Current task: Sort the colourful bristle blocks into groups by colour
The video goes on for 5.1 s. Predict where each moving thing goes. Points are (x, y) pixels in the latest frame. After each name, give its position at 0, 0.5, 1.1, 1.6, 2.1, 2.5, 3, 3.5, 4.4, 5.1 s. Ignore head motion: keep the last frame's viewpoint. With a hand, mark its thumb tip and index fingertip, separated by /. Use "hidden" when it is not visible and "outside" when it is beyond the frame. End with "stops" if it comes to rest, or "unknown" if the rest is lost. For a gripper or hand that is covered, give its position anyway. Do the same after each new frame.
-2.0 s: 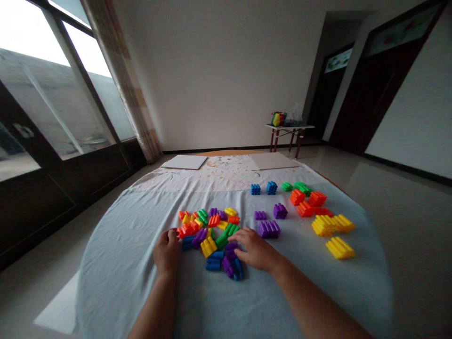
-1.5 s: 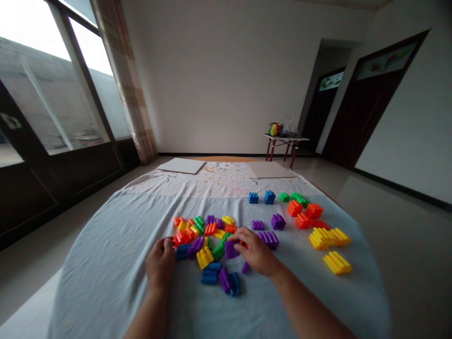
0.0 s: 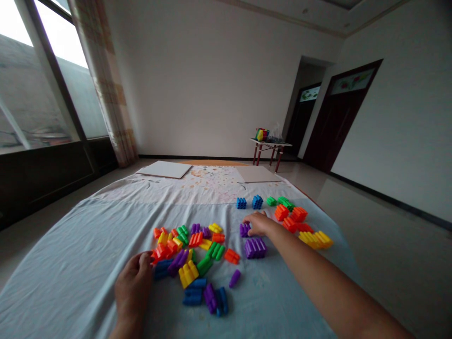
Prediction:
blue bristle block: (162, 269) (162, 269) (162, 269) (162, 269) (162, 269) (162, 269) (162, 269) (162, 269) hidden (198, 244)
blue bristle block: (198, 283) (198, 283) (198, 283) (198, 283) (198, 283) (206, 273) (208, 277) (210, 283) hidden (209, 281)
purple bristle block: (210, 299) (210, 299) (210, 299) (210, 299) (211, 289) (219, 281) (224, 279) (222, 290) hidden (223, 286)
right hand: (250, 235)/(243, 227) (248, 237)/(236, 225) (248, 228)/(238, 214) (216, 282)/(209, 271) (205, 305)/(198, 278) (216, 286)/(208, 266) (215, 282)/(209, 271) (209, 297)/(204, 279) (165, 302)/(160, 292) (204, 254)/(189, 237)

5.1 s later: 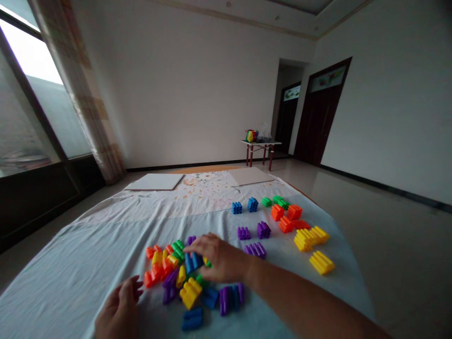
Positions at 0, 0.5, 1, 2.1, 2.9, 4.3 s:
blue bristle block: (194, 261) (254, 197) stops
blue bristle block: (210, 298) (210, 298) (210, 298) (209, 308) (236, 211) (238, 221)
blue bristle block: (192, 319) (192, 319) (192, 319) (192, 319) (192, 319) (208, 270)
right hand: (201, 271)/(183, 255) (260, 199)/(250, 192) (259, 199)/(248, 191) (207, 326)/(204, 304) (235, 225)/(238, 219) (206, 282)/(210, 267)

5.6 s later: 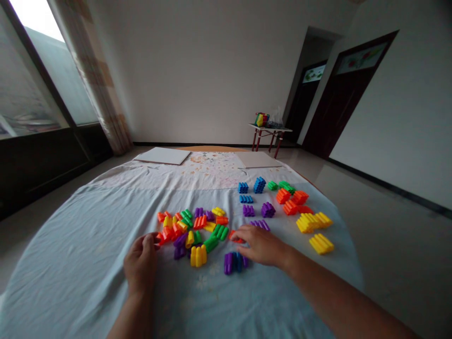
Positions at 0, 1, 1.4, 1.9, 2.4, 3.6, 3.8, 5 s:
purple bristle block: (229, 264) (212, 263) (211, 293) (256, 225) stops
purple bristle block: (181, 241) (181, 241) (181, 241) (181, 241) (181, 241) (181, 241) (181, 243) (257, 198)
right hand: (238, 250)/(231, 243) (207, 280)/(210, 258) (201, 321)/(215, 283) (252, 235)/(253, 224) (256, 228)/(258, 220) (213, 257)/(208, 250) (181, 252)/(178, 243) (259, 205)/(253, 195)

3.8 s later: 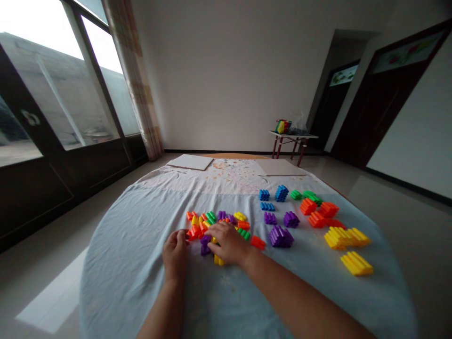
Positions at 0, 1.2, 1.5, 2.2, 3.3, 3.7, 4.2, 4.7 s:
blue bristle block: (255, 257) (255, 257) (255, 257) (255, 257) (255, 257) (250, 262) (251, 249) (268, 196)
purple bristle block: (207, 239) (279, 205) (272, 208) (285, 213) (293, 215) (293, 215) (293, 215) hidden
right hand: (208, 247)/(205, 238) (281, 212)/(275, 201) (274, 214)/(267, 202) (287, 221)/(276, 209) (254, 259)/(245, 250) (242, 275)/(237, 257) (246, 266)/(244, 248) (265, 200)/(268, 198)

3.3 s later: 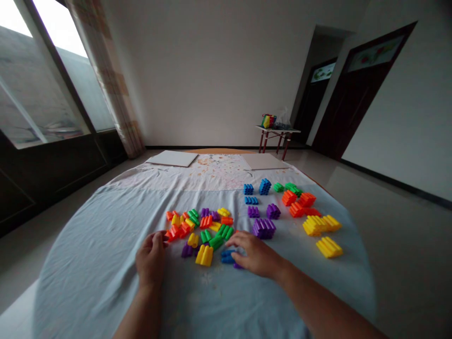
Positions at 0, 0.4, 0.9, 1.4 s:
blue bristle block: (228, 256) (226, 262) (223, 252) (252, 193)
right hand: (235, 255)/(226, 248) (224, 273)/(219, 255) (227, 264)/(225, 246) (249, 195)/(252, 193)

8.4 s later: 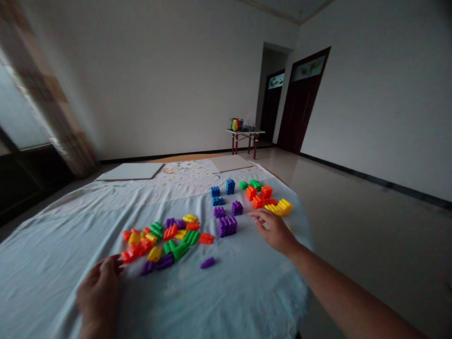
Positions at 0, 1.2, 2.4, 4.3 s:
green bristle block: (180, 250) (192, 271) (185, 275) (190, 268)
left hand: (110, 261)/(116, 259) (114, 263)/(121, 261) (157, 238)/(154, 237) (138, 261)/(138, 260)
right hand: (256, 221)/(247, 216) (192, 283)/(187, 268) (186, 287)/(183, 270) (186, 282)/(189, 262)

